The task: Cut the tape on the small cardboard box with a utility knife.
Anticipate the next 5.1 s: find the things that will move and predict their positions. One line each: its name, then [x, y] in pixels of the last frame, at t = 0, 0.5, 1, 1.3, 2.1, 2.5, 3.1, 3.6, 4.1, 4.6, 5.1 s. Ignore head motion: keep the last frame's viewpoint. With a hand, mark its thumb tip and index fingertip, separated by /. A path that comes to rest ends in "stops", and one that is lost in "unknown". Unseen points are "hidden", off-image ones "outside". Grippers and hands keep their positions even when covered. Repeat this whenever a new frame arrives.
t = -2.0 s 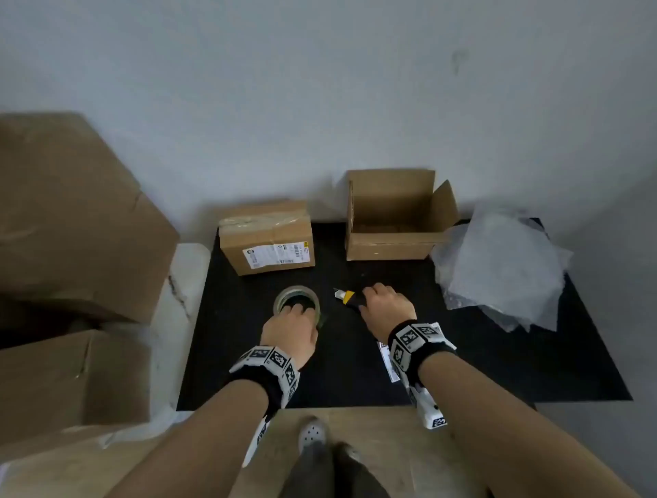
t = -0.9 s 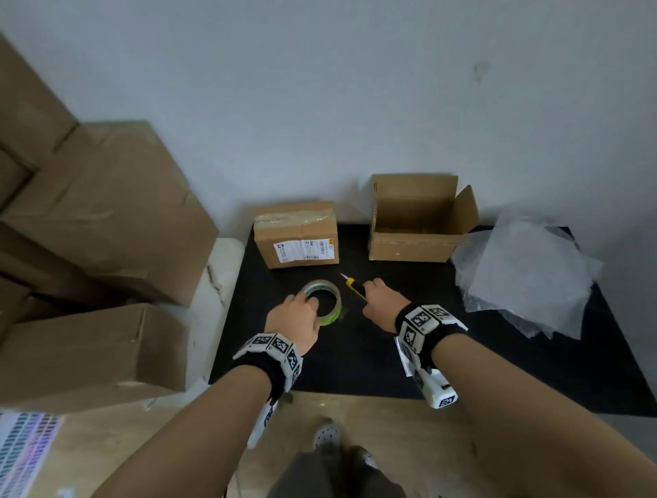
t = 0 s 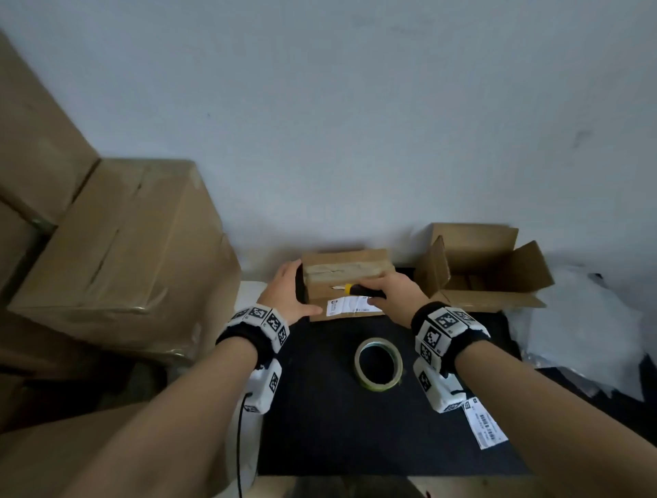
yellow and black utility knife: [372, 292] [363, 280] [363, 291] [362, 300] [357, 301] [363, 304] [362, 304] [384, 303] [405, 307] [423, 311] [449, 306]
small taped cardboard box with label: [347, 283] [347, 282] [348, 285] [348, 282] [350, 289] [351, 290] [350, 289] [352, 292] [349, 296] [347, 294] [332, 296]
left hand: [323, 308]/[299, 258] [331, 301]/[300, 252] [325, 310]/[305, 260] [329, 315]/[307, 266] [329, 328]/[308, 275] [328, 329]/[309, 277] [329, 329]/[309, 273] [327, 330]/[310, 272] [322, 331]/[310, 273] [319, 330]/[309, 273] [299, 329]/[294, 270]
right hand: [370, 297]/[355, 278] [359, 293]/[356, 269] [373, 299]/[359, 282] [376, 317]/[360, 297] [364, 325]/[354, 305] [371, 336]/[360, 309] [363, 327]/[354, 304] [387, 325]/[379, 306] [408, 341]/[399, 314] [429, 345]/[420, 318] [448, 319]/[436, 286]

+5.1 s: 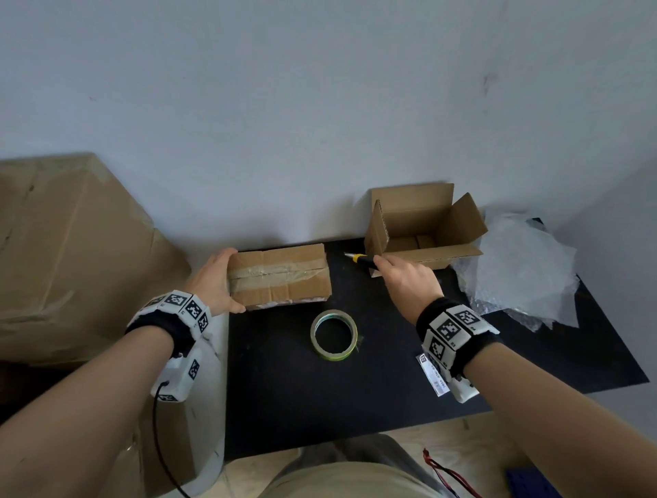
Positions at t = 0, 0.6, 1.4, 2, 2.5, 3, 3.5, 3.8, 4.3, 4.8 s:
yellow and black utility knife: [388, 267] [360, 279] [363, 285] [375, 294] [384, 308] [374, 310] [380, 312] [377, 303] [362, 287] [360, 287]
left hand: [246, 313]/[235, 255] [287, 289]/[268, 241] [284, 305]/[276, 249] [287, 303]/[276, 251] [292, 287]/[258, 256] [253, 293]/[308, 284] [248, 313]/[298, 268] [287, 304]/[290, 248] [289, 301]/[284, 247] [290, 302]/[284, 248]
right hand: [388, 279]/[375, 250] [359, 274]/[354, 250] [363, 285]/[354, 260] [373, 294]/[360, 271] [382, 307]/[370, 282] [374, 308]/[365, 282] [378, 310]/[372, 284] [376, 308]/[371, 277] [363, 293]/[356, 266] [361, 291]/[352, 265]

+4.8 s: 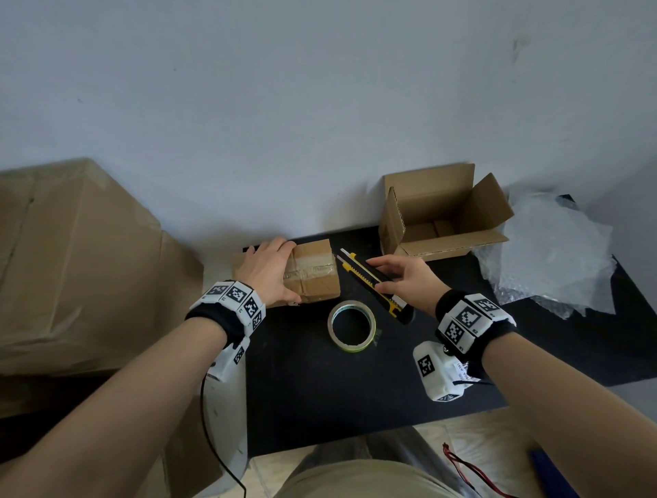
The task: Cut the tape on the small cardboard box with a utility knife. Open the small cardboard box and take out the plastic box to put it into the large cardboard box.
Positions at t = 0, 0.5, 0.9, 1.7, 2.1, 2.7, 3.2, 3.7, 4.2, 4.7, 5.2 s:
yellow and black utility knife: [377, 285] [379, 292] [383, 299] [406, 327] [397, 338] stops
left hand: [303, 300]/[294, 243] [306, 298]/[294, 243] [307, 297]/[295, 243] [314, 289]/[317, 249] [305, 301]/[310, 269] [286, 303]/[295, 273] [284, 303]/[292, 272] [299, 302]/[298, 274] [293, 317]/[297, 283] [294, 300]/[297, 275] [265, 287]/[259, 258]
right hand: [378, 287]/[366, 260] [381, 295]/[367, 269] [385, 300]/[370, 274] [403, 327]/[396, 306] [395, 341]/[393, 321] [373, 294]/[375, 273] [333, 279]/[327, 262] [329, 253]/[333, 238] [324, 250]/[326, 232] [321, 215]/[323, 203] [329, 264]/[329, 241]

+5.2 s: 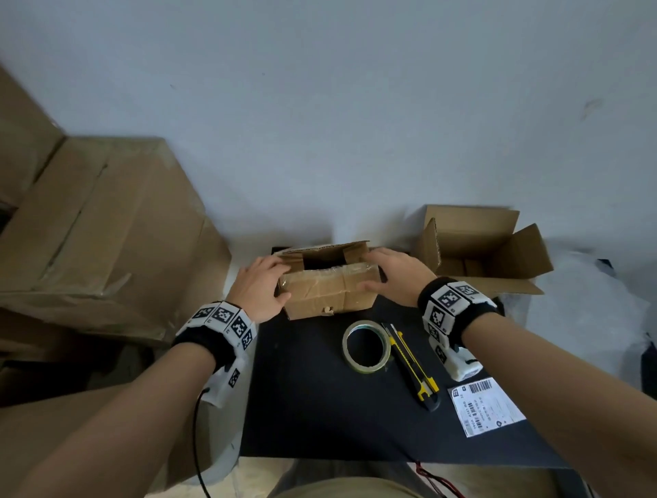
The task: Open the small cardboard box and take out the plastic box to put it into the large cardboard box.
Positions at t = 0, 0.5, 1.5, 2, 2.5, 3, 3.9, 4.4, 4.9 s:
clear plastic box with handle: hidden [323, 286] [323, 286] [311, 284] [312, 269] [320, 252] [485, 247] [528, 248] [514, 259]
left hand: [292, 291]/[291, 262] [304, 301]/[292, 300] [307, 311]/[294, 287] [307, 309]/[289, 284] [310, 293]/[302, 240] [327, 271]/[310, 246] [451, 248]/[442, 218] [491, 249]/[472, 230] [488, 257]/[460, 238]
right hand: [360, 282]/[362, 259] [361, 279]/[367, 279] [339, 309]/[325, 282] [326, 287]/[316, 280] [323, 257]/[312, 249] [347, 238]/[361, 201] [496, 252]/[496, 215] [519, 268]/[515, 217] [507, 279]/[498, 239]

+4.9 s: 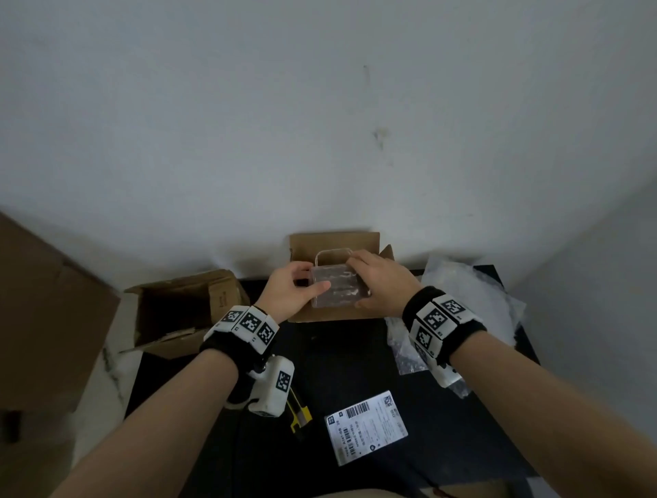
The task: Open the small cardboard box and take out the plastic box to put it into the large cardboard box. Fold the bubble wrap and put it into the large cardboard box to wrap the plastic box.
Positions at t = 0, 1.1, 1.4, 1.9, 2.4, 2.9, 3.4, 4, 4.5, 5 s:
bubble wrap sheet: [467, 306] [467, 306] [467, 306] [467, 306] [467, 306] [467, 306] [467, 306] [467, 306] [458, 318] [464, 310]
left hand: [329, 281]/[313, 263] [315, 287]/[315, 274] [314, 279]/[314, 279] [321, 291]/[317, 272] [330, 308]/[318, 283] [337, 310]/[328, 293] [376, 296]/[379, 280] [437, 339]/[438, 326] [425, 317]/[416, 299] [435, 306]/[449, 301]
right hand: [353, 301]/[345, 262] [344, 287]/[336, 260] [347, 268]/[349, 252] [352, 277]/[357, 267] [361, 286]/[356, 282] [355, 295]/[353, 298] [398, 288]/[400, 284] [486, 350]/[488, 328] [483, 355]/[483, 329] [496, 349]/[495, 327]

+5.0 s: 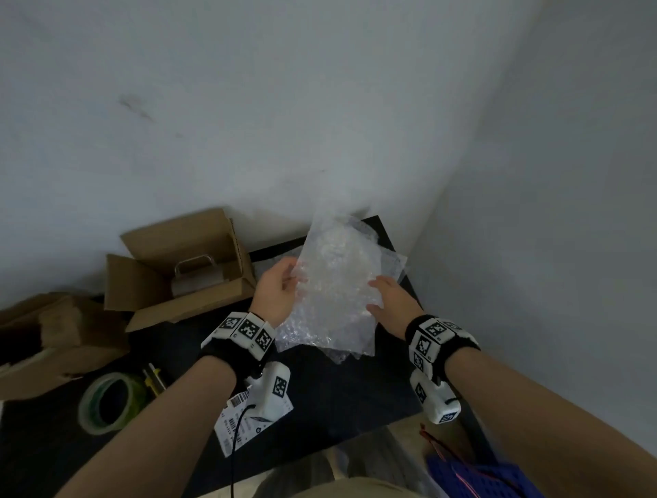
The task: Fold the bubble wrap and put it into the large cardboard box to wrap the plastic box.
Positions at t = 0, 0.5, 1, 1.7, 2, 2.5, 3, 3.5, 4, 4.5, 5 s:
bubble wrap sheet: [331, 272] [270, 257] [226, 308] [175, 309] [146, 273] [120, 293] [151, 302] [196, 250] [205, 247] [185, 255] [208, 261]
left hand: [291, 277]/[305, 268] [209, 267]/[212, 260] [147, 288]/[154, 286] [152, 289]/[158, 278] [100, 271]/[105, 260] [68, 306]/[59, 286] [92, 290]/[103, 283] [144, 274]/[142, 261] [178, 309]/[183, 293] [183, 309]/[183, 292] [187, 311]/[179, 303]
right hand: [367, 304]/[369, 281] [323, 268]/[326, 258] [289, 269]/[274, 269] [177, 248]/[190, 209] [165, 280]/[188, 250] [155, 297]/[145, 280] [158, 251]/[153, 270] [204, 237]/[209, 216] [206, 230]/[202, 208] [221, 289]/[202, 267] [215, 277]/[222, 266]

